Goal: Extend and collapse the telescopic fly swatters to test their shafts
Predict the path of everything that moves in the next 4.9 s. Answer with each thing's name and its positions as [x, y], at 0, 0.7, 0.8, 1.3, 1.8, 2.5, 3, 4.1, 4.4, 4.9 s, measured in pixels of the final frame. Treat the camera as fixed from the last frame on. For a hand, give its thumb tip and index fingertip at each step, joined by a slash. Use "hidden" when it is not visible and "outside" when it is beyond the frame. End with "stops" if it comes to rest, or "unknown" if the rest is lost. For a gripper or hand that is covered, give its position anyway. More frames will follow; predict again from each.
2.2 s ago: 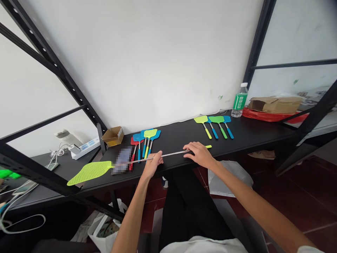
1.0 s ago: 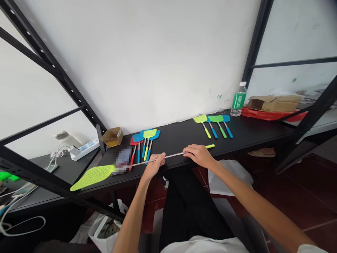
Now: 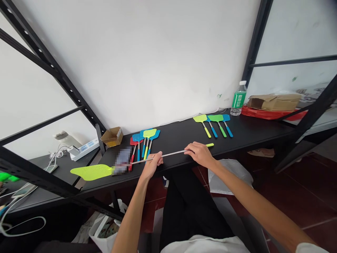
lime green telescopic fly swatter: [140, 162] [138, 159] [138, 158] [140, 156] [139, 161] [141, 162] [142, 162] [211, 51] [229, 66] [230, 124]
left hand: [162, 151]/[158, 164] [159, 150]/[154, 163] [160, 151]/[155, 163] [158, 150]/[154, 162] [163, 151]/[158, 165] [162, 152]/[157, 165] [161, 151]/[157, 164] [186, 161]/[186, 150] [189, 160]/[192, 161] [159, 159]/[165, 160]
right hand: [185, 151]/[186, 152] [185, 152]/[185, 150] [185, 151]/[186, 152] [185, 150]/[186, 154] [184, 154]/[183, 153] [189, 150]/[189, 155] [192, 148]/[193, 151] [195, 132]/[190, 135] [195, 134]/[188, 134] [240, 108]/[236, 108]

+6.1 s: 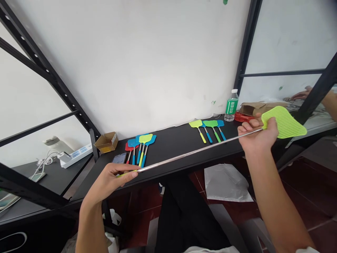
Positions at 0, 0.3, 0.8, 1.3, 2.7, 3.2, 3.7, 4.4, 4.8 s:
lime green telescopic fly swatter: [211, 146] [209, 147] [208, 147] [206, 147] [204, 148] [203, 148] [202, 148] [201, 148] [183, 141]
left hand: [136, 174]/[139, 170] [137, 176]/[139, 172] [136, 175]/[137, 172] [134, 175]/[135, 172] [136, 174]/[136, 173] [137, 173]/[137, 172] [138, 173]/[137, 172] [142, 172]/[142, 170] [128, 170]/[128, 168]
right hand: [274, 117]/[258, 116] [272, 118]/[259, 117] [270, 118]/[258, 119] [268, 118]/[255, 119] [261, 119]/[249, 122] [259, 119]/[246, 122] [257, 117]/[243, 123] [251, 118]/[236, 125] [222, 118]/[220, 118]

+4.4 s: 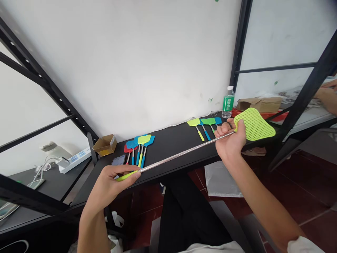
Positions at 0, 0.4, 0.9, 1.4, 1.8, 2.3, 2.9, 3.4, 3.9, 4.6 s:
lime green telescopic fly swatter: [197, 147] [179, 141] [171, 154] [174, 160] [173, 158] [172, 158] [172, 157] [172, 157] [169, 159] [169, 158]
left hand: [139, 174]/[140, 172] [125, 173]/[126, 171] [122, 179]/[124, 174] [123, 180]/[126, 178] [123, 180]/[126, 177] [125, 178]/[126, 176] [124, 179]/[125, 176] [124, 179]/[125, 176] [122, 181]/[123, 178] [125, 179]/[126, 176]
right hand: [244, 115]/[230, 122] [217, 117]/[215, 116] [226, 129]/[227, 125] [225, 137]/[218, 131] [222, 136]/[216, 130] [218, 135]/[212, 130] [216, 135]/[211, 130] [216, 134]/[210, 130] [215, 135]/[209, 130] [211, 136]/[206, 131]

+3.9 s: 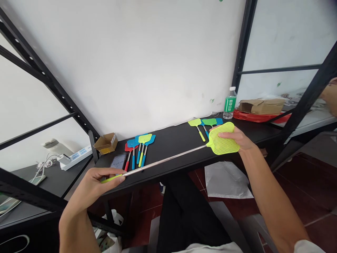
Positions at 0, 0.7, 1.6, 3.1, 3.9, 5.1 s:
lime green telescopic fly swatter: [172, 157] [171, 157] [172, 157] [175, 158] [174, 157] [157, 173]
left hand: [124, 179]/[125, 176] [127, 177]/[127, 174] [132, 174]/[132, 172] [140, 172]/[140, 171] [141, 173]/[141, 172] [83, 213]/[111, 202]
right hand: [217, 135]/[211, 130] [214, 135]/[208, 131] [210, 137]/[203, 133] [209, 138]/[201, 133] [208, 138]/[201, 134] [205, 146]/[200, 146]

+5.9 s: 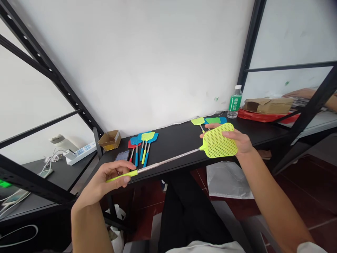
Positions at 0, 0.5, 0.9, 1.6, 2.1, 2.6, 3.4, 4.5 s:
lime green telescopic fly swatter: [173, 159] [171, 159] [172, 159] [172, 159] [173, 158] [175, 161] [181, 158] [160, 142]
left hand: [129, 178]/[133, 171] [128, 177]/[132, 173] [129, 176]/[133, 172] [129, 176]/[133, 171] [129, 175]/[133, 170] [139, 174]/[143, 171] [160, 168]/[163, 166] [144, 161]/[148, 158]
right hand: [221, 133]/[205, 128] [214, 136]/[205, 133] [215, 136]/[206, 132] [215, 137]/[205, 132] [215, 136]/[205, 131] [210, 141]/[201, 136] [200, 144]/[192, 140] [193, 142]/[186, 141]

